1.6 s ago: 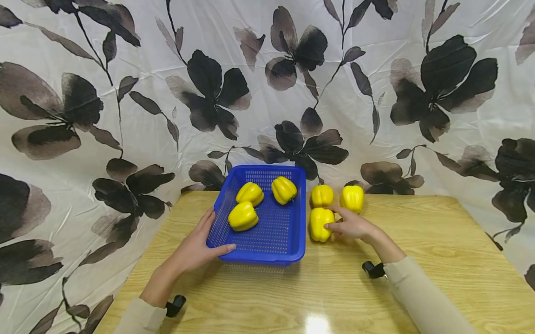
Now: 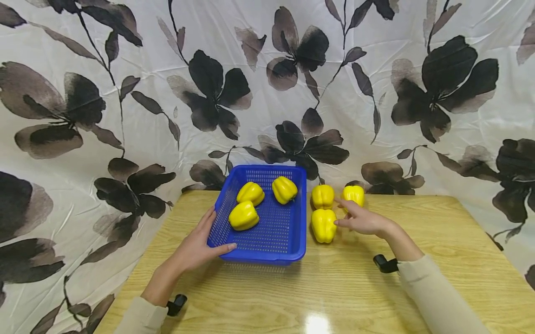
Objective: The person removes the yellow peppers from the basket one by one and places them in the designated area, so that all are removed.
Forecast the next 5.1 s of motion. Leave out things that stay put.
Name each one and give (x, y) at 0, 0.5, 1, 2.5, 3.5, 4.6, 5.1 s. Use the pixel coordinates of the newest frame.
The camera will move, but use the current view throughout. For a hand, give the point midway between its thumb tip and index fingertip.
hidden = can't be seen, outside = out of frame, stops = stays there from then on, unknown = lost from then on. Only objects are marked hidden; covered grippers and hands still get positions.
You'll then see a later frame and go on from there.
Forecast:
yellow bell pepper: (243, 216) (243, 216) (243, 216) (243, 216) (245, 217) (245, 195) (259, 191)
right hand: (325, 210) (322, 203) (300, 198) (243, 207) (240, 204) (239, 187) (253, 183)

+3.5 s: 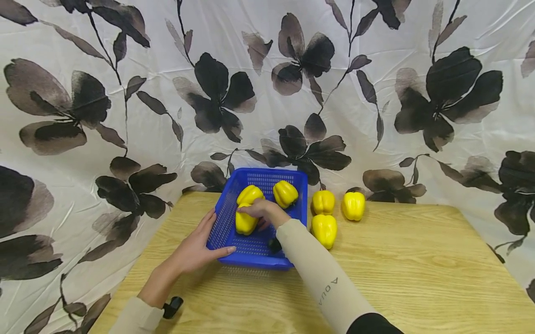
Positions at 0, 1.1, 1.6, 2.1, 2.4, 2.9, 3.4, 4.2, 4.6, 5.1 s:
yellow bell pepper: (246, 220) (246, 197) (261, 194) (281, 201) (293, 206) (310, 211) (325, 221) (353, 229) (359, 232) (359, 234)
right hand: (240, 207) (241, 190) (255, 186) (276, 193) (288, 195) (304, 200) (321, 208) (345, 217) (346, 221) (345, 226)

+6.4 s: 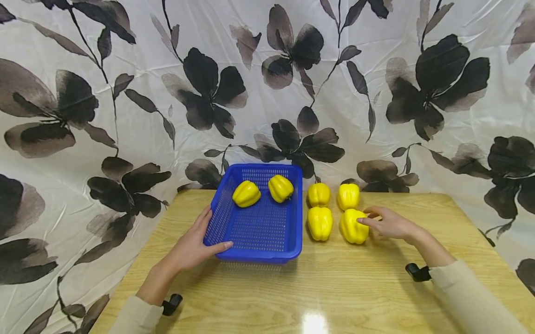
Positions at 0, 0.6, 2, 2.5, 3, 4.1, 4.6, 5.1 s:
yellow bell pepper: (247, 194) (247, 194) (247, 194) (245, 194) (244, 193) (242, 195) (235, 182) (241, 176)
right hand: (350, 217) (345, 207) (245, 189) (243, 189) (239, 192) (241, 187) (236, 175) (238, 173)

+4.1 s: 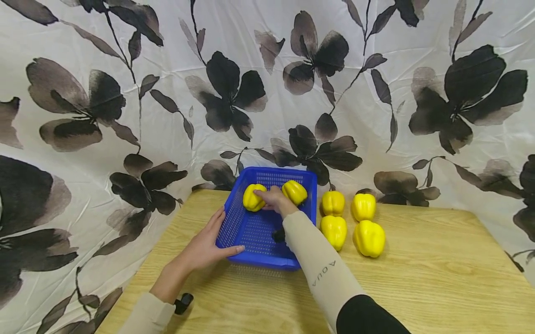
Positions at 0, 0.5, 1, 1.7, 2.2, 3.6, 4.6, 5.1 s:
yellow bell pepper: (255, 198) (249, 184) (257, 179) (281, 195) (301, 210) (334, 238) (334, 270) (335, 272)
right hand: (255, 189) (251, 178) (254, 176) (277, 193) (298, 205) (331, 230) (331, 263) (336, 266)

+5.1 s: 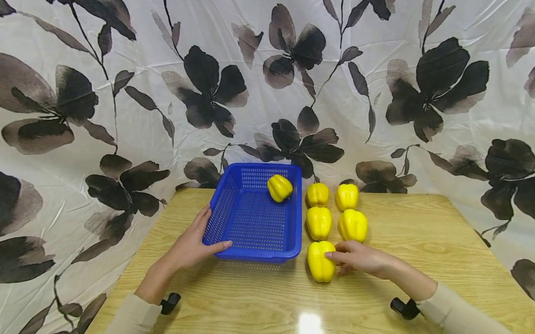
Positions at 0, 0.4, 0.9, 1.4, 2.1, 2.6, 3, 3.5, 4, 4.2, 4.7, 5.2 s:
right hand: (322, 256) (322, 257) (323, 256) (322, 254) (336, 231) (327, 212) (304, 200) (283, 191) (273, 183) (273, 180) (268, 180) (264, 182)

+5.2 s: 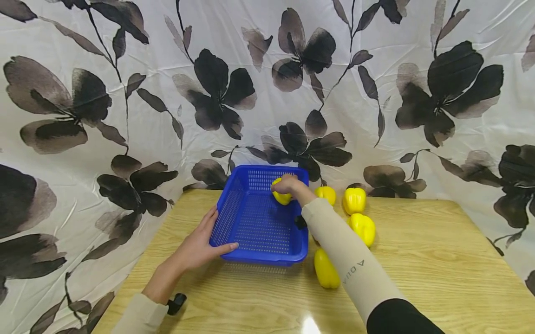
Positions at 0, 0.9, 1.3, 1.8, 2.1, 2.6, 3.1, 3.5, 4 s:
yellow bell pepper: (283, 191) (272, 197) (268, 196) (267, 196) (265, 197) (263, 199) (257, 194) (255, 186) (269, 191)
right hand: (271, 184) (265, 184) (268, 190) (263, 189) (261, 190) (259, 193) (252, 187) (252, 180) (267, 183)

